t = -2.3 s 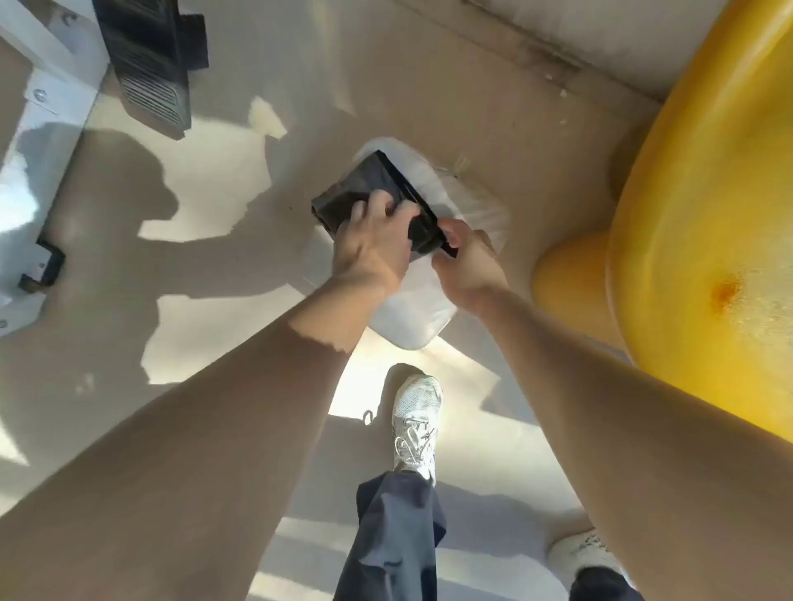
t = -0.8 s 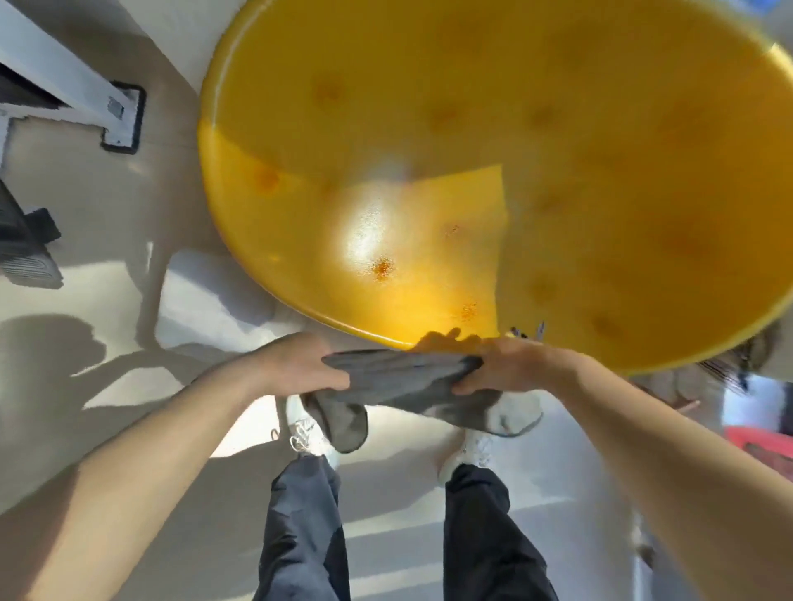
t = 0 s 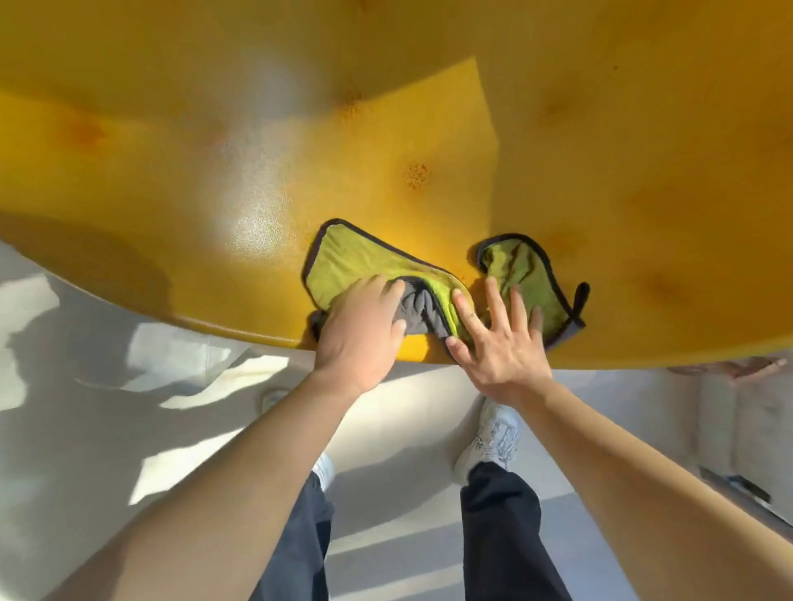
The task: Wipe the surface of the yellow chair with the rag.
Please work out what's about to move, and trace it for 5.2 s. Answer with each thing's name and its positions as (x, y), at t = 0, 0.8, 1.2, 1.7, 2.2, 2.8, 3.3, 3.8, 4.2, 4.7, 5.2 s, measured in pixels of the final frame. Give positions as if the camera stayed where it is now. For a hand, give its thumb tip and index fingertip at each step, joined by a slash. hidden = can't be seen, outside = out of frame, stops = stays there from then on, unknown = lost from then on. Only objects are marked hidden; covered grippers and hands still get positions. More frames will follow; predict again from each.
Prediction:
green and grey rag with black trim: (440, 295) (303, 240) (486, 283) (514, 293) (547, 250) (619, 216) (301, 235) (448, 272) (244, 228) (185, 186) (94, 71)
left hand: (400, 325)/(395, 289) (297, 288)/(285, 249) (463, 337)/(480, 297) (486, 338)/(501, 294) (504, 309)/(525, 258) (581, 269)/(607, 241) (276, 293)/(294, 240) (415, 315)/(452, 288) (197, 254)/(228, 228) (187, 253)/(197, 197) (94, 131)/(92, 65)
right hand: (449, 335)/(458, 290) (312, 296)/(328, 244) (500, 330)/(517, 291) (548, 324)/(542, 286) (554, 290)/(563, 241) (638, 253)/(666, 195) (301, 283)/(331, 229) (467, 314)/(484, 264) (246, 271)/(288, 243) (196, 252)/(230, 213) (95, 134)/(130, 75)

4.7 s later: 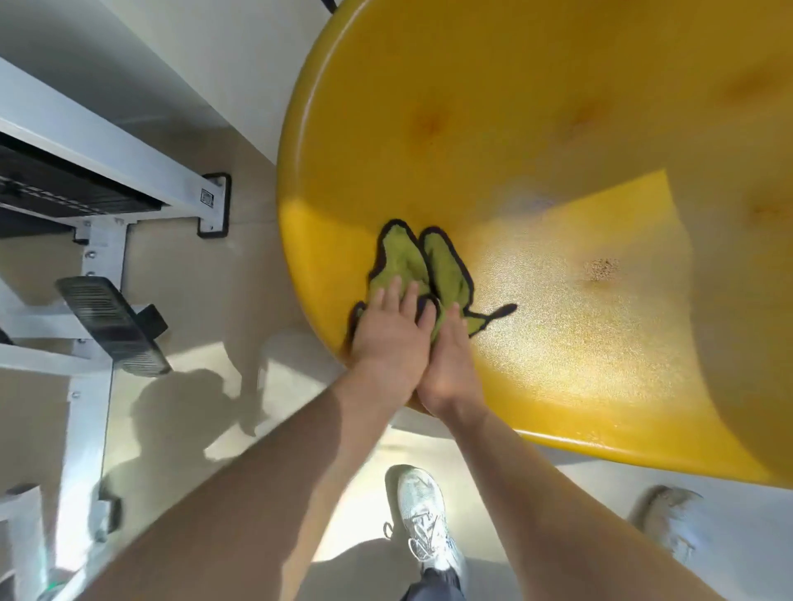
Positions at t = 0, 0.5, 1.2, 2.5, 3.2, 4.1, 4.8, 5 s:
green and grey rag with black trim: (419, 283) (386, 203) (455, 242) (618, 291) (643, 320) outside outside outside
left hand: (420, 339)/(428, 291) (382, 246)/(384, 199) (433, 280)/(453, 239) (595, 335)/(617, 290) (615, 359)/(626, 314) outside outside outside
right hand: (421, 338)/(445, 303) (376, 247)/(402, 203) (460, 292)/(471, 248) (655, 333)/(652, 283) (677, 361)/(666, 314) outside outside outside

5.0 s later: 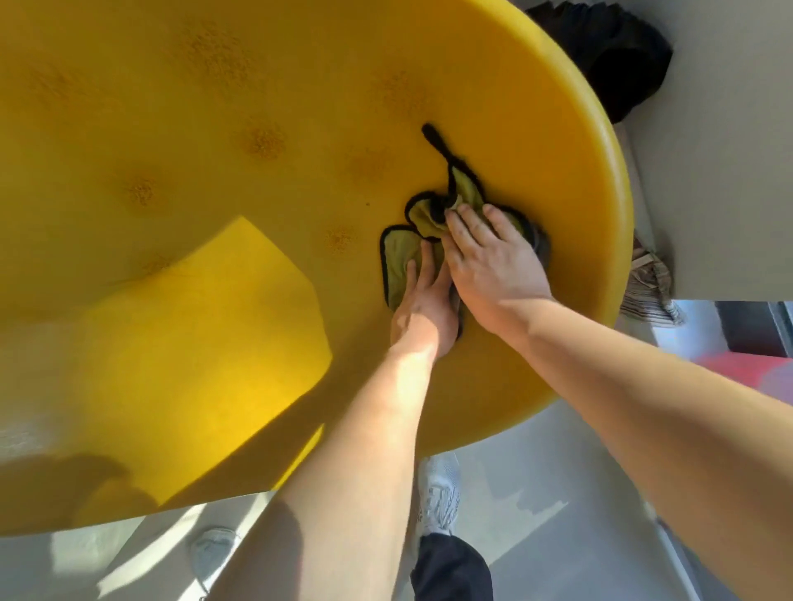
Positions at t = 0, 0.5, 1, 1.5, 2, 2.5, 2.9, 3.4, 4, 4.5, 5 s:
green and grey rag with black trim: (446, 242) (390, 278) (182, 320) (331, 257) (115, 297) (248, 280) outside (70, 389) outside outside outside
left hand: (446, 293)/(442, 249) (391, 335)/(397, 277) (171, 352)/(172, 303) (309, 292)/(337, 251) (131, 334)/(128, 286) (231, 321)/(247, 283) outside (27, 391)/(52, 384) outside outside outside
right hand: (455, 275)/(444, 223) (419, 297)/(409, 247) (225, 339)/(204, 295) (366, 303)/(367, 244) (178, 328)/(149, 278) (282, 322)/(284, 263) outside (91, 390)/(99, 366) outside outside outside

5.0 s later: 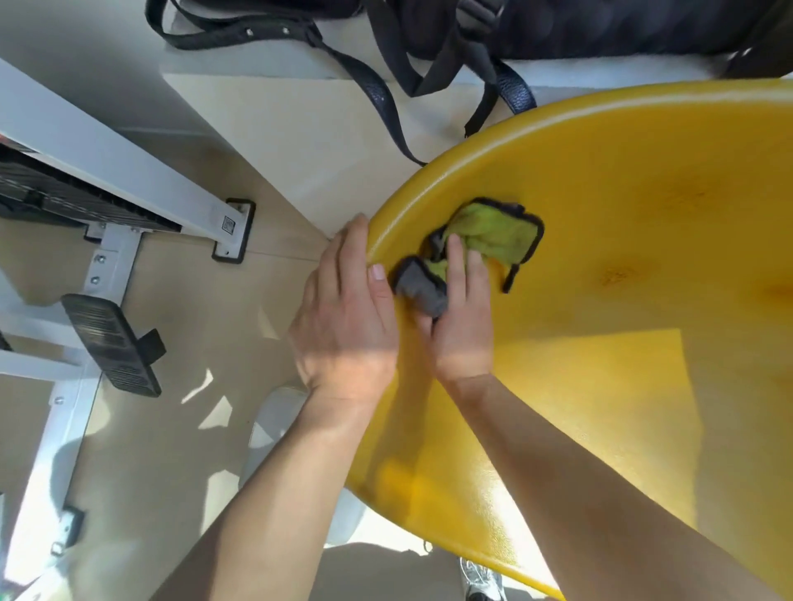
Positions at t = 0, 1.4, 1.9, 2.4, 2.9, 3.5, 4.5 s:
green and grey rag with black trim: (461, 254) (632, 271) (643, 204) (625, 198) (535, 278) (671, 368) (790, 315)
left hand: (369, 260)/(351, 213) (530, 344)/(531, 289) (521, 331)/(528, 277) (516, 329)/(531, 285) (458, 360)/(466, 336) (542, 373)/(536, 355) (692, 345)/(682, 316)
right hand: (424, 303)/(459, 237) (643, 294)/(617, 275) (637, 242)/(614, 223) (629, 221)/(603, 199) (553, 293)/(524, 278) (703, 391)/(664, 370) outside/(778, 314)

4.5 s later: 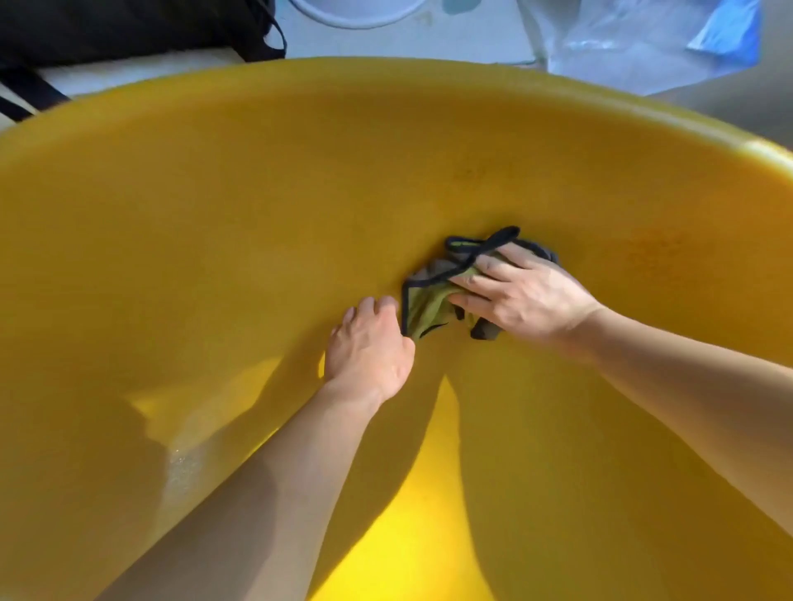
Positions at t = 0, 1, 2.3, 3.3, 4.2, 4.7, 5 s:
green and grey rag with black trim: (468, 283) (563, 326) (605, 264) (762, 455) (505, 470) (513, 549) (448, 508)
left hand: (393, 330)/(390, 302) (518, 387)/(515, 335) (585, 383)/(552, 325) (699, 510)/(684, 462) (482, 517)/(439, 458) (437, 574)/(408, 519) (435, 584)/(431, 512)
right hand: (485, 292)/(464, 283) (572, 368)/(547, 346) (645, 300)/(606, 279) (748, 546)/(720, 479) (660, 450)/(734, 464) (527, 600)/(525, 533) (438, 495)/(469, 445)

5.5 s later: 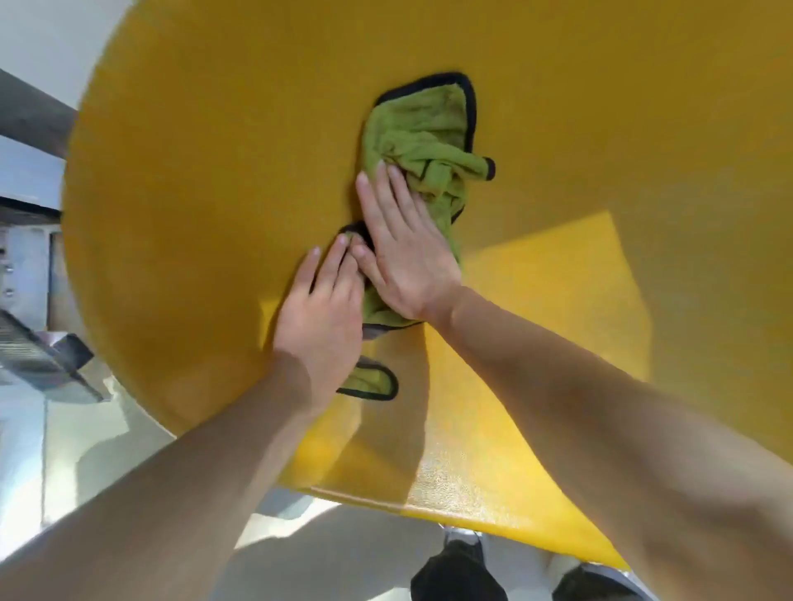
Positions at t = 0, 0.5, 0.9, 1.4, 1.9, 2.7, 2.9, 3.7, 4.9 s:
green and grey rag with black trim: (403, 223) (142, 277) (72, 229) (105, 281) (103, 184) (161, 44) outside outside outside
left hand: (361, 298)/(351, 240) (87, 380)/(99, 327) (96, 391)/(52, 341) (104, 364)/(144, 353) (81, 263)/(110, 283) (125, 88)/(113, 144) (159, 54)/(126, 81) outside outside
right hand: (357, 241)/(372, 179) (49, 339)/(97, 206) (57, 298)/(52, 229) (58, 294)/(117, 233) (20, 170)/(103, 174) outside outside outside outside

